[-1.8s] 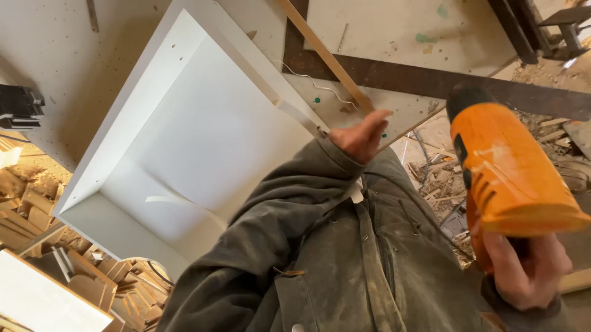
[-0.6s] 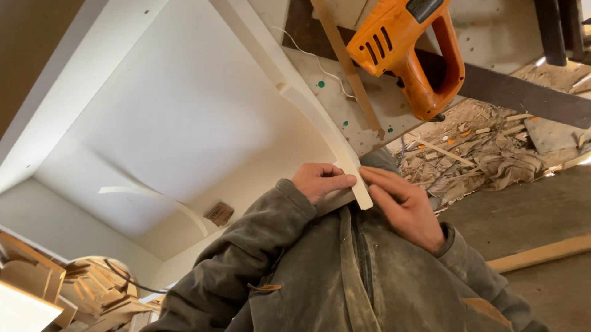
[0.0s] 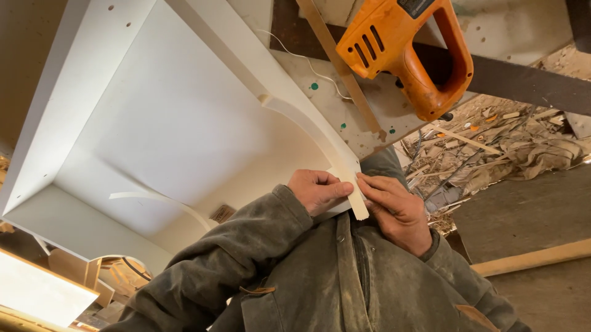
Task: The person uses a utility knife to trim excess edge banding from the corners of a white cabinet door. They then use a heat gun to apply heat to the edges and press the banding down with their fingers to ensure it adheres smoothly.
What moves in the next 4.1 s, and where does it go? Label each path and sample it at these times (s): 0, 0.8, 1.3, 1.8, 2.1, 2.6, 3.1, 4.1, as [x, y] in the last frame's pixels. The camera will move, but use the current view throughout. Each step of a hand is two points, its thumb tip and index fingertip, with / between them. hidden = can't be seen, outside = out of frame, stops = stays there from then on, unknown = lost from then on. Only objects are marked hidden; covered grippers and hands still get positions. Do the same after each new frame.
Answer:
left hand: [349, 186]/[344, 193] [353, 185]/[343, 180] [353, 188]/[344, 173] [326, 153]/[323, 161] [349, 170]/[346, 173] [336, 149]/[329, 155] [339, 230]/[327, 199] [309, 218]/[304, 214]
right hand: [365, 203]/[360, 180] [367, 202]/[365, 180] [368, 207]/[369, 184] [365, 209]/[365, 185] [373, 217]/[370, 193] [338, 176]/[360, 163] [297, 150]/[310, 135] [310, 173]/[316, 171]

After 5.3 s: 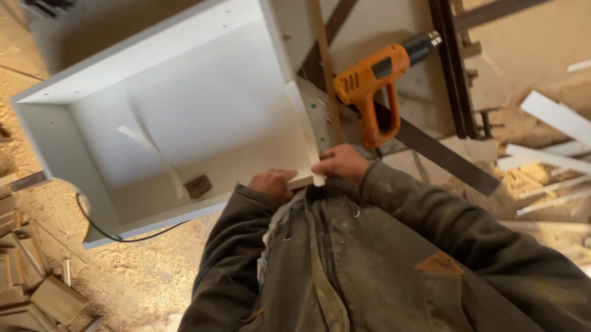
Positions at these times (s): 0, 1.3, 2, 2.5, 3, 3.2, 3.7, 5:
gray utility knife: hidden hidden outside outside outside outside outside [284, 148]
left hand: [289, 187]/[295, 171] [302, 196]/[293, 174] [68, 189]/[70, 177] outside outside outside outside [258, 133]/[247, 114]
right hand: [316, 168]/[315, 166] [270, 107]/[282, 106] [246, 123]/[241, 113] [57, 145]/[55, 140] [72, 133]/[68, 129] [76, 133]/[73, 129] [94, 144]/[100, 136] [279, 138]/[275, 146]

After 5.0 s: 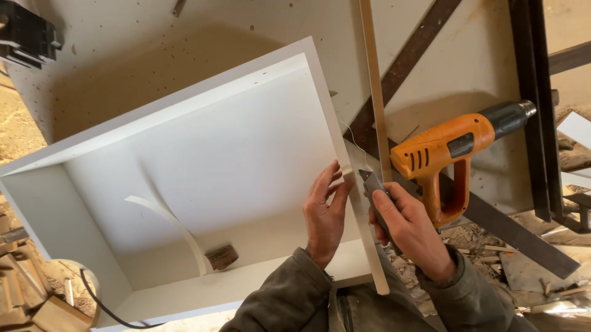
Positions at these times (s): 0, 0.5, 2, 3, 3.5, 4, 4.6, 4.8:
gray utility knife: [380, 205] [374, 194] [366, 207] [357, 209] [354, 210] [386, 212] [374, 190] [373, 190]
small white edge banding offcut: hidden hidden hidden hidden [344, 178] [335, 175] [290, 133] [290, 133]
left hand: [349, 183]/[335, 159] [348, 181]/[334, 157] [345, 181]/[334, 159] [342, 183]/[333, 160] [341, 183]/[332, 159] [343, 185]/[329, 165] [332, 177]/[314, 160] [348, 182]/[324, 151]
right hand: [379, 195]/[369, 201] [372, 186]/[364, 194] [363, 198]/[356, 200] [353, 197]/[348, 203] [351, 198]/[346, 205] [387, 198]/[379, 206] [372, 190]/[364, 181] [370, 188]/[364, 182]

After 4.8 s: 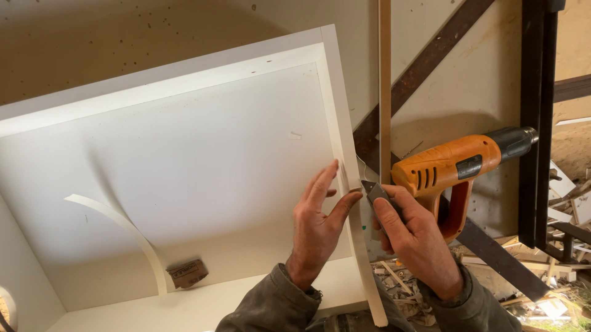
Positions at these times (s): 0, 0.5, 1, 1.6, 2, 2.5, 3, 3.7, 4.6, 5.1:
gray utility knife: [381, 205] [379, 204] [378, 218] [373, 222] [373, 220] [377, 226] [372, 219] [372, 217] [376, 200] [377, 202]
right hand: [380, 204]/[371, 195] [379, 205]/[368, 196] [379, 205]/[371, 208] [372, 208]/[364, 208] [368, 207]/[362, 207] [375, 210]/[368, 213] [369, 205]/[363, 204] [371, 199]/[363, 198] [371, 202]/[366, 202] [370, 204]/[369, 201]

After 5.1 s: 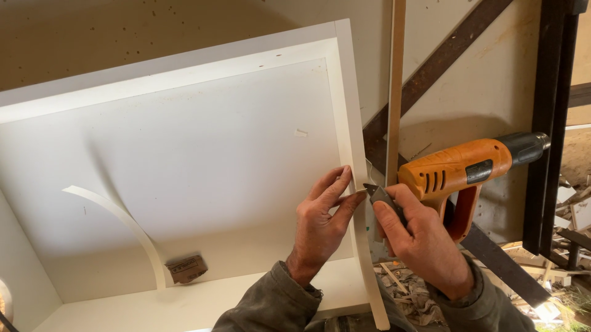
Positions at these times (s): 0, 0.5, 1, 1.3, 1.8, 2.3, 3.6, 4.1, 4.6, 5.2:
gray utility knife: [384, 207] [379, 209] [371, 215] [372, 218] [369, 218] [368, 218] [369, 216] [367, 219] [391, 231] [391, 228]
left hand: [358, 195]/[351, 165] [356, 196]/[350, 165] [354, 197]/[351, 164] [353, 196]/[349, 163] [355, 195]/[341, 156] [355, 196]/[325, 151] [354, 196]/[320, 149] [351, 196]/[318, 149] [357, 198]/[324, 152] [353, 190]/[353, 191]
right hand: [378, 208]/[376, 206] [372, 208]/[369, 209] [366, 204]/[363, 211] [368, 205]/[363, 211] [363, 205]/[360, 211] [363, 204]/[361, 211] [363, 204]/[363, 211] [360, 207]/[360, 214] [386, 221]/[382, 219] [384, 233]/[391, 207]

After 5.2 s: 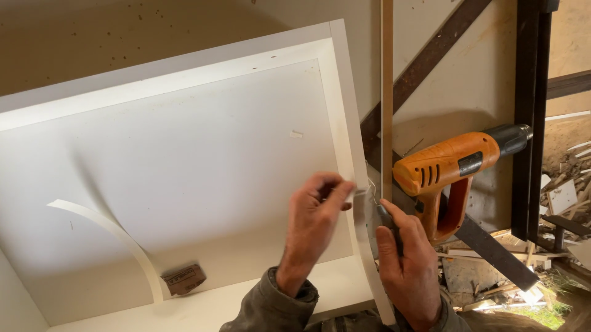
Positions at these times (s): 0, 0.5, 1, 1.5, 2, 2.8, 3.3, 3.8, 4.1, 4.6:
gray utility knife: [388, 223] [378, 215] [381, 211] [380, 208] [380, 204] [380, 213] [381, 205] [407, 208] [420, 213] [415, 225]
left hand: [349, 188]/[350, 189] [342, 180]/[336, 169] [370, 212]/[366, 160] [368, 210]/[367, 160] [369, 208]/[366, 160] [368, 209]/[365, 158] [368, 209]/[365, 159] [373, 207]/[366, 157] [363, 172]/[349, 141] [387, 189]/[348, 138]
right hand: [382, 229]/[387, 203] [368, 225]/[383, 194] [373, 218]/[386, 191] [372, 216]/[385, 188] [374, 212]/[388, 185] [370, 220]/[384, 194] [375, 209]/[388, 185] [394, 204]/[411, 178] [425, 221]/[417, 202] [409, 231]/[412, 207]

